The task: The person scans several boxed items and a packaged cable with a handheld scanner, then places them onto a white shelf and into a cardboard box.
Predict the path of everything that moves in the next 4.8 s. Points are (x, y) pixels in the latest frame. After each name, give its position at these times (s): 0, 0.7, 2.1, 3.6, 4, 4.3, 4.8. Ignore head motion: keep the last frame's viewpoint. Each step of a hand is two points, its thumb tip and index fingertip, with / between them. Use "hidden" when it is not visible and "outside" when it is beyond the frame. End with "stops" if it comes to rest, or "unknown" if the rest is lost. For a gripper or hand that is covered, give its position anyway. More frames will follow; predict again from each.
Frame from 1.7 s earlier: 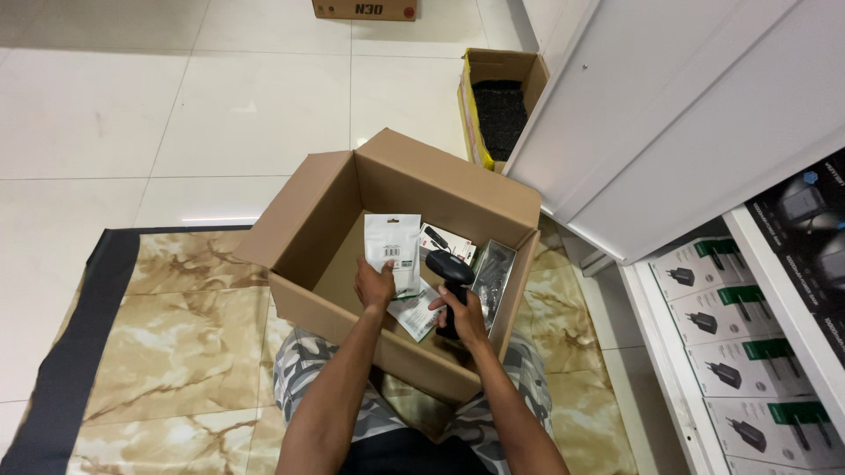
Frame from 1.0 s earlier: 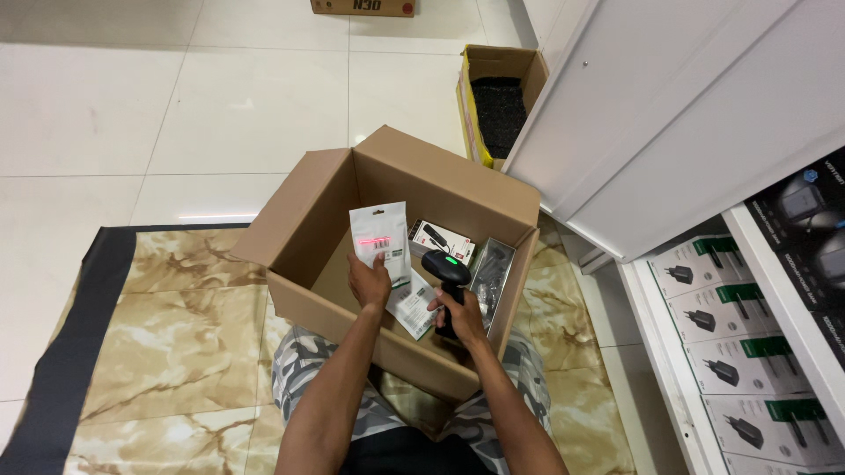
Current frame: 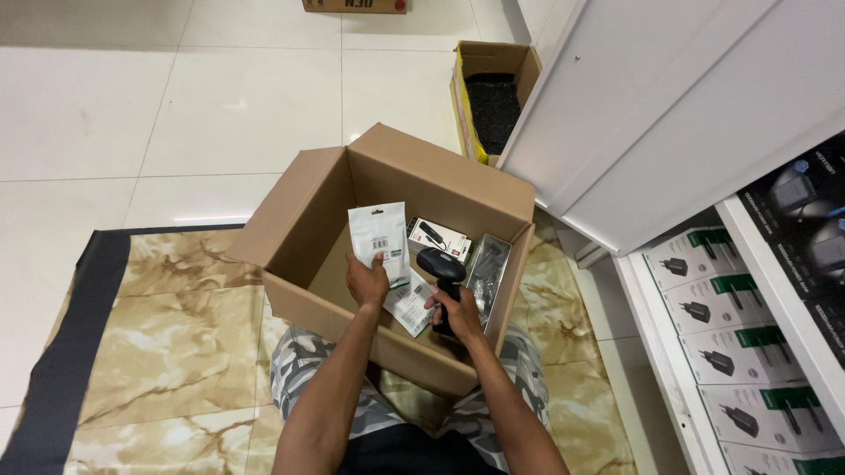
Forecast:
black handheld barcode scanner: (442, 274) (447, 289) (441, 306) hidden hidden hidden hidden
white cable pouch: (379, 243) (398, 262) (473, 230) outside outside outside outside
left hand: (378, 253)/(361, 254) (394, 271)/(376, 267) (457, 250)/(451, 247) outside outside outside outside
right hand: (430, 286)/(429, 288) (433, 296)/(437, 303) (467, 226)/(475, 240) outside outside outside outside

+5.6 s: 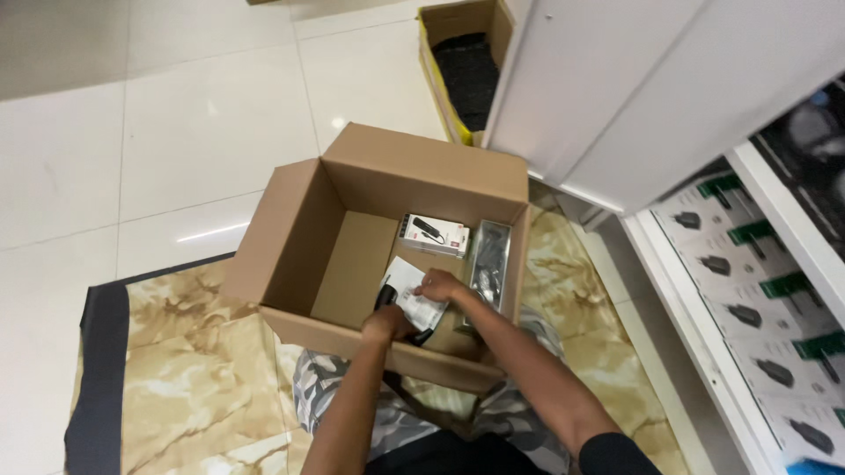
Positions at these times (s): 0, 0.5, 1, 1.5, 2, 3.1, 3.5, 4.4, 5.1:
black handheld barcode scanner: (391, 306) (390, 324) (400, 300) (403, 261) (403, 279) (450, 257) (440, 278) (441, 289) (441, 290)
white cable pouch: (412, 293) (412, 293) (412, 293) (411, 284) (406, 289) (384, 245) stops
left hand: (412, 324)/(401, 322) (404, 349)/(401, 346) (397, 328)/(396, 328) (409, 300)/(401, 305) (419, 303)/(406, 307) (390, 266)/(363, 258) (387, 264)/(371, 254) stops
right hand: (408, 292)/(417, 289) (397, 345)/(400, 328) (403, 321)/(411, 304) (413, 278)/(411, 271) (412, 292)/(410, 286) (430, 264)/(441, 268) (424, 289)/(432, 302) (430, 306)/(438, 324) (431, 310)/(440, 329)

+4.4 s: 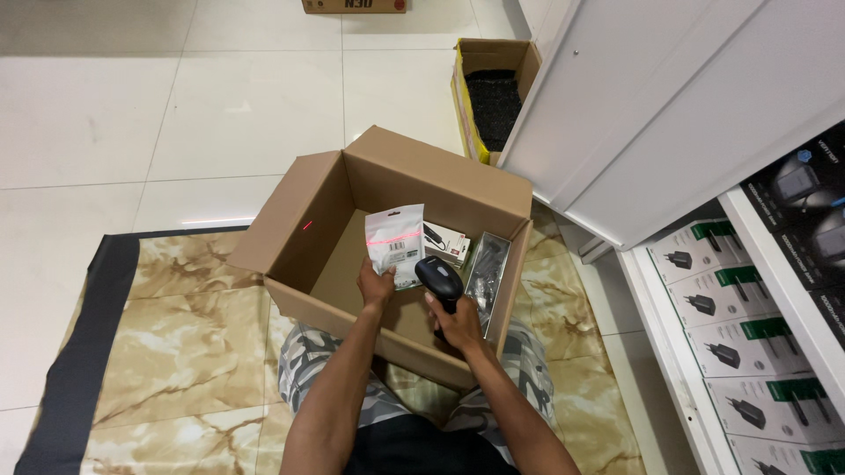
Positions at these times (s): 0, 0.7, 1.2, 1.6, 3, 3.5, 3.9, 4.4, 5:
black handheld barcode scanner: (440, 282) (440, 283) (441, 281) (414, 284) hidden hidden hidden hidden hidden
white cable pouch: (396, 245) (392, 243) (393, 249) (393, 264) (543, 248) outside hidden outside outside
left hand: (396, 264)/(372, 253) (392, 261)/(375, 252) (390, 268)/(378, 263) (391, 285)/(381, 283) (522, 295)/(513, 277) outside outside outside outside
right hand: (427, 296)/(431, 316) (427, 299)/(433, 320) (425, 292)/(432, 304) (406, 289)/(424, 284) (523, 260)/(525, 250) outside unknown

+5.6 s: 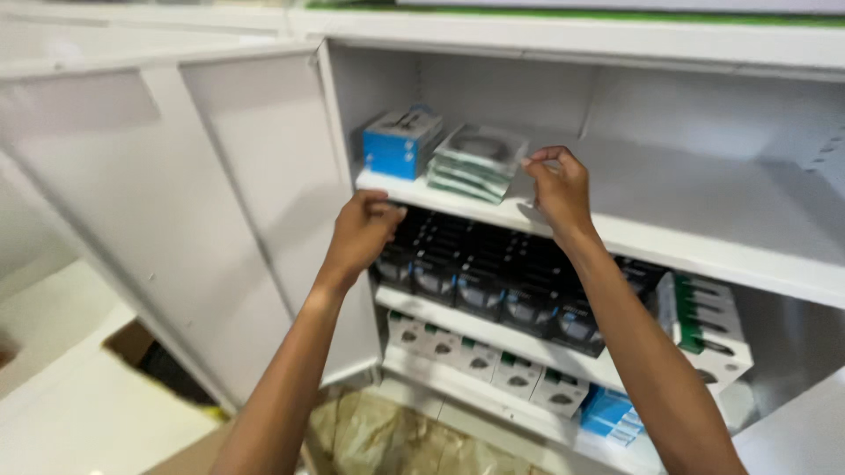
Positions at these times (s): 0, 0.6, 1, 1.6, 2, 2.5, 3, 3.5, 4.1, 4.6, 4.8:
left hand: (401, 213)/(388, 198) outside outside outside outside outside outside outside outside outside outside
right hand: (528, 163)/(530, 161) outside outside outside outside outside outside outside outside outside outside

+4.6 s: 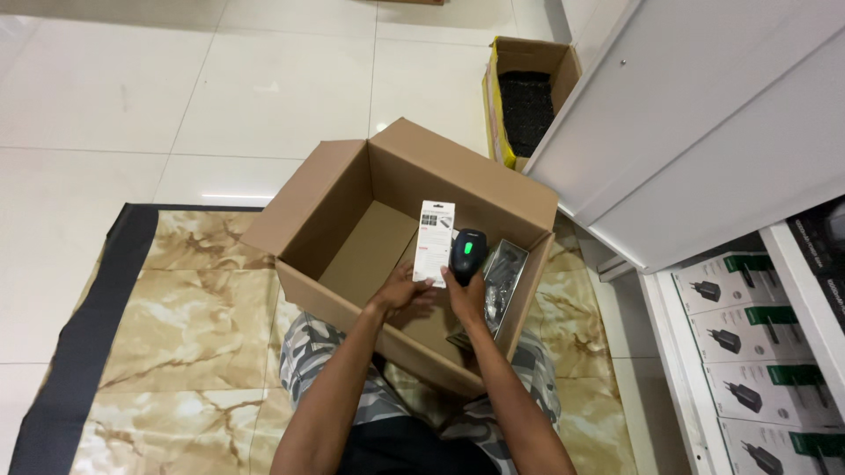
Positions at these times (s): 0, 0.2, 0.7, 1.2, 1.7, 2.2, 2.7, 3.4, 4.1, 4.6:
black handheld barcode scanner: (467, 256) (463, 258) (441, 285) (440, 293) (439, 293) (439, 295) (447, 301) (450, 296) (525, 354) (525, 354)
small white USB hub box: (433, 243) (416, 229) (379, 221) (376, 222) (377, 222) (377, 224) (415, 301) (434, 291) (508, 280) outside
left hand: (437, 280)/(428, 261) (417, 263)/(410, 248) (392, 254)/(380, 242) (384, 254)/(372, 243) (386, 254)/(374, 241) (385, 256)/(374, 244) (411, 311)/(408, 312) (419, 311)/(415, 309) (491, 293)/(490, 280) outside
right hand: (442, 265)/(452, 265) (440, 267)/(447, 268) (429, 296)/(437, 301) (428, 303)/(433, 316) (428, 303)/(433, 319) (425, 305)/(436, 318) (432, 300)/(442, 308) (430, 313)/(453, 310) (520, 270)/(517, 283) outside

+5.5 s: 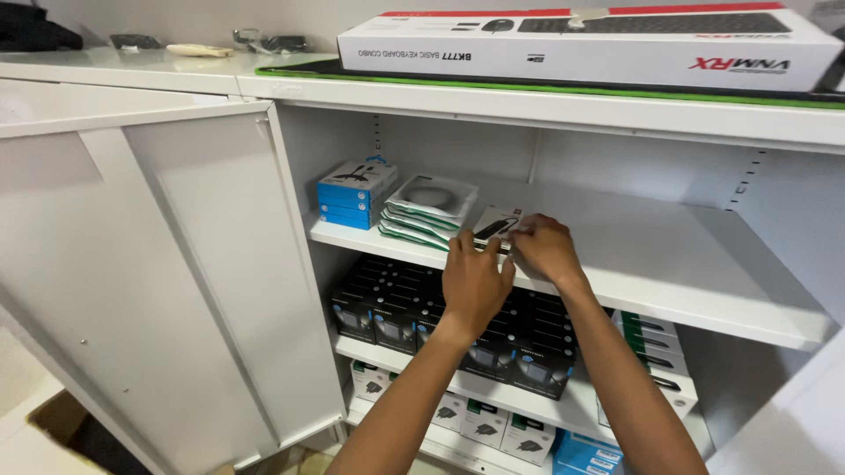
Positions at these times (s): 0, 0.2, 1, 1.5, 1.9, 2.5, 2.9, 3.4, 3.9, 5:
small white USB hub box: (496, 228) (496, 226) (481, 252) hidden hidden hidden hidden hidden hidden hidden
left hand: (510, 260)/(496, 245) (510, 258)/(497, 241) (338, 466)/(331, 449) outside outside outside outside outside outside outside
right hand: (508, 234)/(520, 226) (511, 234)/(517, 227) (359, 395)/(359, 391) outside outside outside outside outside outside outside

